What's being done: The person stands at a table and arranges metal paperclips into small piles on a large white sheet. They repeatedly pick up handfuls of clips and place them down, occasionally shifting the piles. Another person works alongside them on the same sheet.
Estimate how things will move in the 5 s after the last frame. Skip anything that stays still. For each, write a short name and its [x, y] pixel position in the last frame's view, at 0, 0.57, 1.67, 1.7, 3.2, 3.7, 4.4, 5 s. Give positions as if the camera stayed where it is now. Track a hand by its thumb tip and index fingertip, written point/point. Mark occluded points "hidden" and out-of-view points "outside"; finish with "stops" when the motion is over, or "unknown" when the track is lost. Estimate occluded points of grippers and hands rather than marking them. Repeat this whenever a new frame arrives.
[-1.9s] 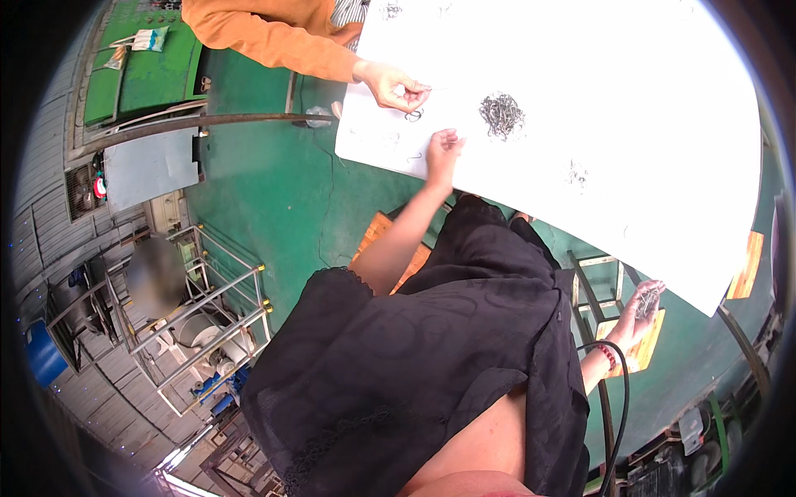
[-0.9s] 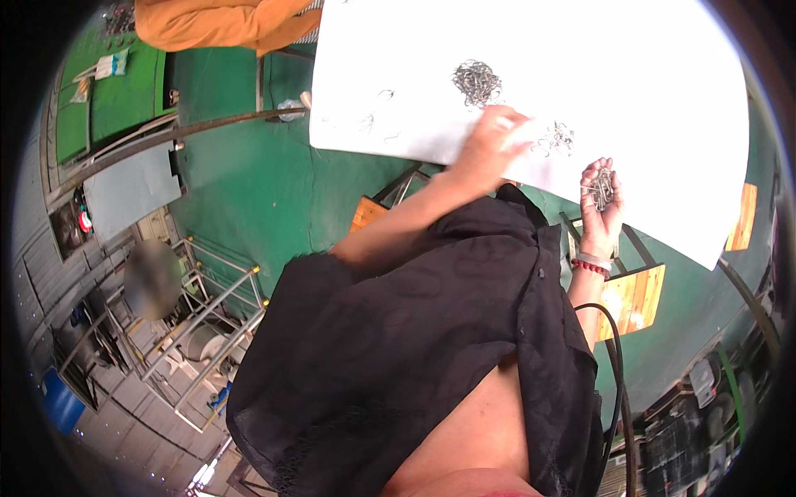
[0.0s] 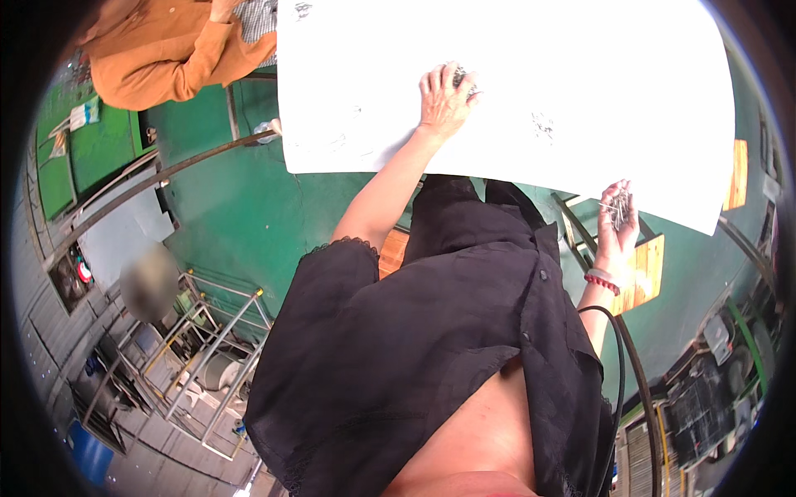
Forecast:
large bunch of dark metal clips: [461, 80] [440, 32] [364, 97] [363, 97] [337, 110] [342, 126] [352, 149] [327, 150]
small bunch of silver metal clips: [618, 207] [640, 235] [645, 204] [646, 206] [597, 197] [607, 193] [599, 199] [587, 196]
left hand: [480, 97]/[474, 76] [450, 42]/[449, 42] [346, 89]/[347, 85] [345, 88]/[346, 84] [328, 93]/[329, 91] [338, 105]/[339, 106] [355, 123]/[354, 125] [328, 123]/[327, 125]
right hand: [634, 199]/[629, 181] [655, 225]/[655, 207] [657, 193]/[657, 175] [658, 193]/[658, 175] [609, 182]/[605, 160] [618, 174]/[616, 150] [610, 179]/[605, 158] [599, 175]/[593, 154]

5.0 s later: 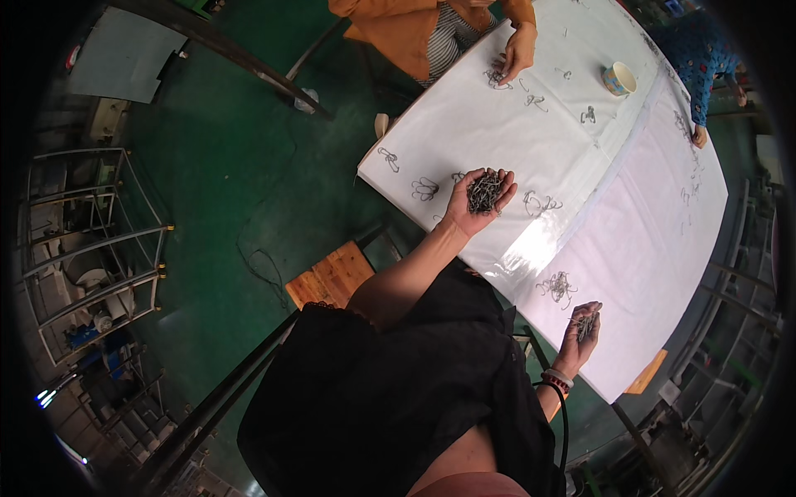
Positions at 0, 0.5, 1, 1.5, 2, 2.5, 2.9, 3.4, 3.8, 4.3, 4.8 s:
large bunch of dark metal clips: [484, 191] [496, 205] [496, 225] [499, 219] [491, 227] [477, 219] [484, 209] [486, 210] [478, 210] [476, 207] [469, 205]
small bunch of silver metal clips: [585, 326] [553, 332] [547, 319] [556, 330] [549, 272] [539, 236] [541, 242] [543, 242] [541, 244] stops
left hand: [485, 172]/[487, 174] [492, 188]/[506, 190] [493, 206]/[507, 207] [500, 201]/[506, 202] [491, 209]/[496, 209] [478, 201]/[483, 202] [483, 189]/[488, 191] [485, 192]/[490, 194] [477, 189]/[483, 191] [476, 187]/[481, 189] [469, 185]/[475, 187]
right hand: [599, 317]/[601, 304] [546, 327]/[560, 315] [556, 310]/[551, 295] [568, 314]/[558, 298] [557, 255]/[542, 245] [545, 221]/[534, 214] [545, 226]/[533, 217] stops

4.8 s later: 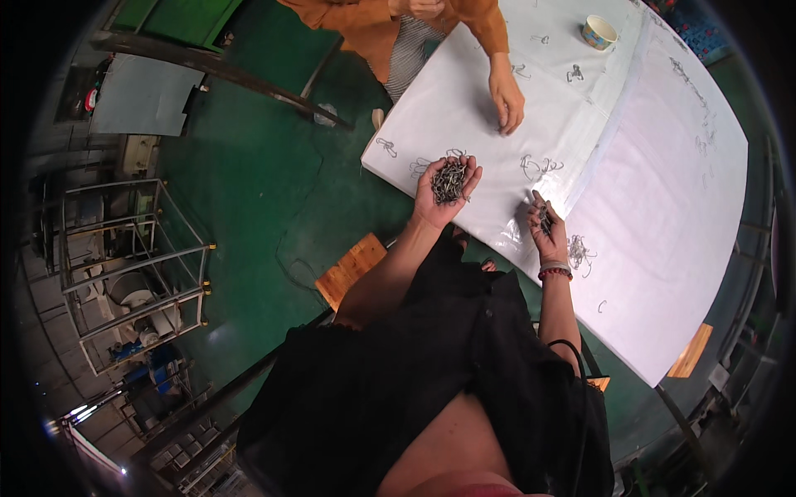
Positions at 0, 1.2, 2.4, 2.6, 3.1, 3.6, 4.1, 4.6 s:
large bunch of dark metal clips: [448, 181] [439, 183] [477, 188] [486, 189] [484, 188] [460, 186] stops
small bunch of silver metal clips: [546, 221] [550, 200] [565, 276] [569, 280] [565, 184] hidden hidden hidden
left hand: [445, 161]/[450, 162] [436, 164]/[439, 164] [478, 170]/[481, 172] [486, 172]/[493, 173] [485, 169]/[489, 171] [459, 167]/[464, 168] stops
right hand: [549, 202]/[535, 192] [554, 181]/[541, 173] [574, 255]/[556, 238] [579, 261]/[562, 244] [569, 158]/[553, 158] [529, 147]/[531, 149] [541, 138]/[546, 142] [546, 148]/[552, 153]

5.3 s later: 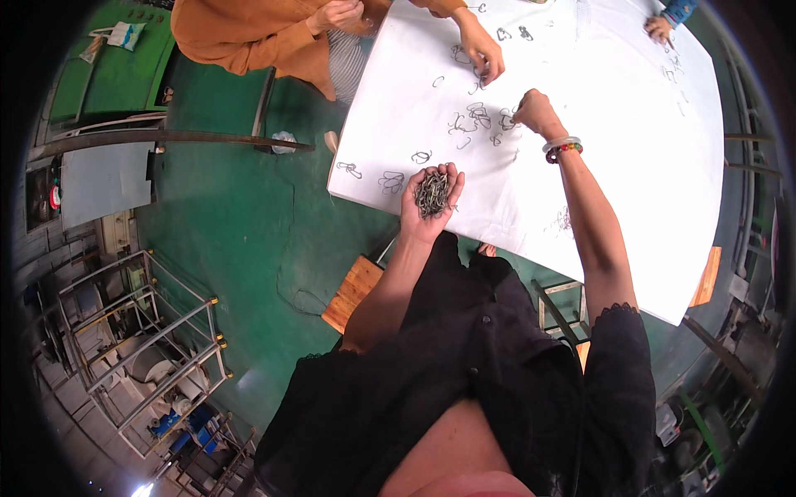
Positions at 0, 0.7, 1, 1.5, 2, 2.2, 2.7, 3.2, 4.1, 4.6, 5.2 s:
large bunch of dark metal clips: [432, 194] [439, 185] [454, 177] [428, 168] [425, 180] [429, 187] [443, 183] [447, 190] [460, 170] [464, 157] [467, 146]
small bunch of silver metal clips: hidden hidden hidden [560, 150] [558, 153] [592, 199] [596, 238] [583, 237] [586, 242] [594, 250] [594, 254]
left hand: [426, 173]/[427, 175] [431, 164]/[435, 164] [448, 156]/[453, 157] [419, 148]/[421, 148] [418, 159]/[420, 160] [420, 170]/[423, 170] [433, 165]/[437, 165] [440, 170]/[442, 170] [451, 154]/[457, 151] [452, 132]/[467, 123] [456, 129]/[466, 124]
right hand: [515, 119]/[521, 116] [582, 207]/[585, 210] [585, 211]/[589, 215] [542, 134]/[538, 138] [542, 135]/[535, 133] [584, 175]/[569, 166] [598, 213]/[580, 197] [580, 212]/[563, 201] [584, 214]/[568, 204] [594, 221]/[579, 211] [596, 225]/[580, 215]

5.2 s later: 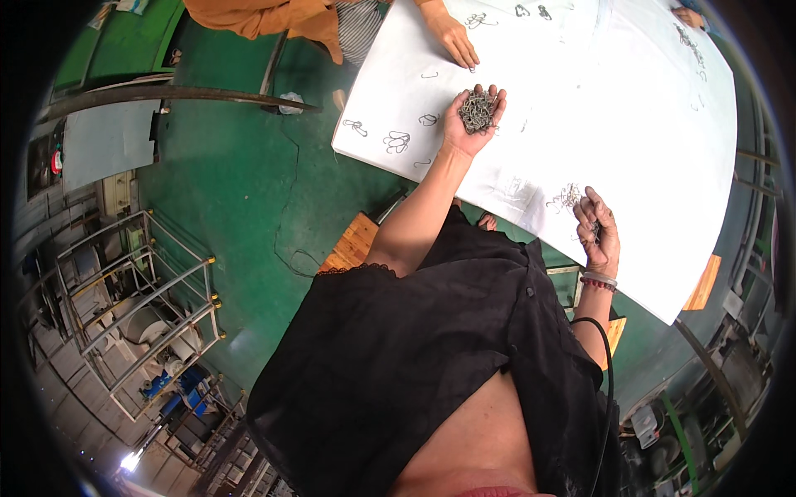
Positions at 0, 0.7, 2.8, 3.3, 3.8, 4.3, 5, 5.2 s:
large bunch of dark metal clips: [476, 111] [481, 108] [495, 104] [458, 97] [478, 97] [482, 98] [485, 91] [471, 95]
small bunch of silver metal clips: [596, 231] [592, 231] [594, 236] [599, 241] [594, 236] [596, 246] [605, 229] [607, 259]
left hand: [467, 93]/[477, 89] [469, 88]/[486, 83] [484, 87]/[499, 82] [444, 84]/[454, 73] [463, 81]/[475, 70] [468, 81]/[480, 72] [474, 74]/[488, 64] [465, 76]/[479, 65]
right hand: [600, 202]/[584, 190] [597, 205]/[580, 190] [597, 209]/[586, 194] [603, 214]/[590, 201] [598, 212]/[584, 198] [602, 221]/[590, 208] [607, 213]/[601, 196] [597, 239]/[591, 225]

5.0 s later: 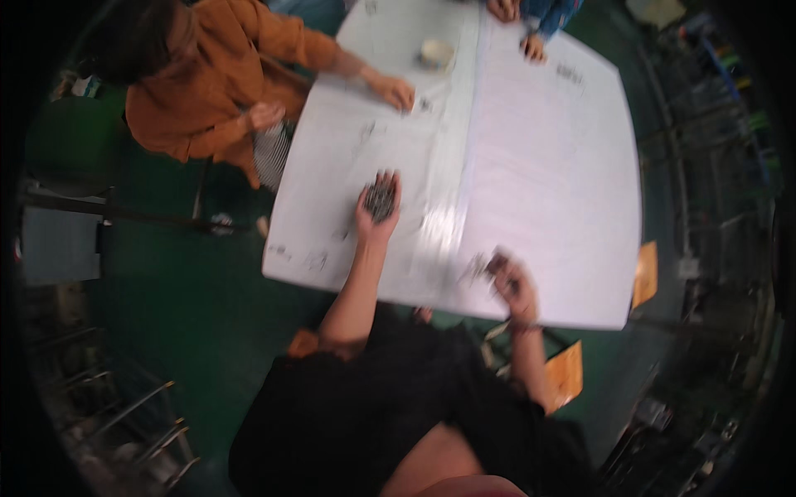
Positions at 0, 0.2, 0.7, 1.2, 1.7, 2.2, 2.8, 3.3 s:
large bunch of dark metal clips: [379, 200] [367, 208] [370, 220] [360, 267] [249, 280] [153, 251] [153, 349] [148, 379]
small bunch of silver metal clips: [511, 285] [524, 307] [496, 312] [534, 312] [573, 313] hidden hidden hidden
left hand: [367, 187]/[377, 175] [358, 193]/[369, 179] [362, 204]/[372, 191] [348, 252]/[354, 235] [234, 273]/[230, 259] [139, 250]/[135, 235] [143, 354]/[132, 343] [142, 386]/[130, 379]
right hand: [508, 270]/[499, 258] [508, 295]/[501, 285] [493, 295]/[482, 288] [537, 296]/[526, 282] [585, 295]/[579, 280] [576, 267]/[571, 249] [434, 143]/[414, 135] [345, 180]/[329, 181]

